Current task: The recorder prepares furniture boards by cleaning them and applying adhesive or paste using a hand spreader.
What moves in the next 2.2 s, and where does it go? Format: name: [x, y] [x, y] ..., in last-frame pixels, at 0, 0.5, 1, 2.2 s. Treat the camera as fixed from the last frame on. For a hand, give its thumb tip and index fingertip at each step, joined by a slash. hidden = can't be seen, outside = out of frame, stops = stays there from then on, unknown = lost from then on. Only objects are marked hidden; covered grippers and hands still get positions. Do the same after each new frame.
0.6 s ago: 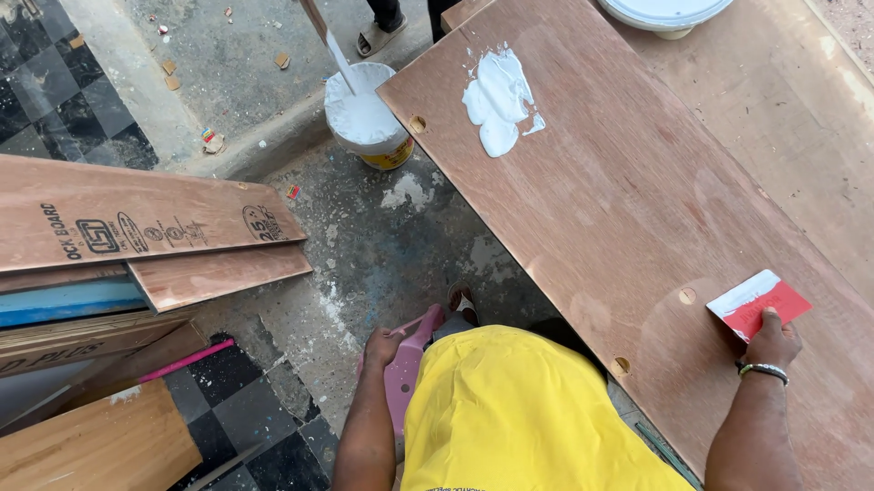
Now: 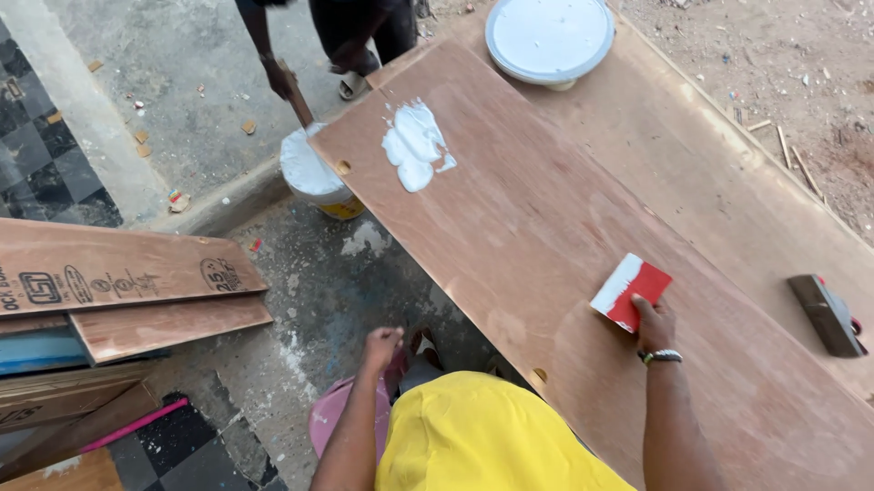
left hand: [404, 327]/[398, 331] [485, 304]/[473, 305] [510, 328]/[470, 288] [487, 315]/[485, 312]

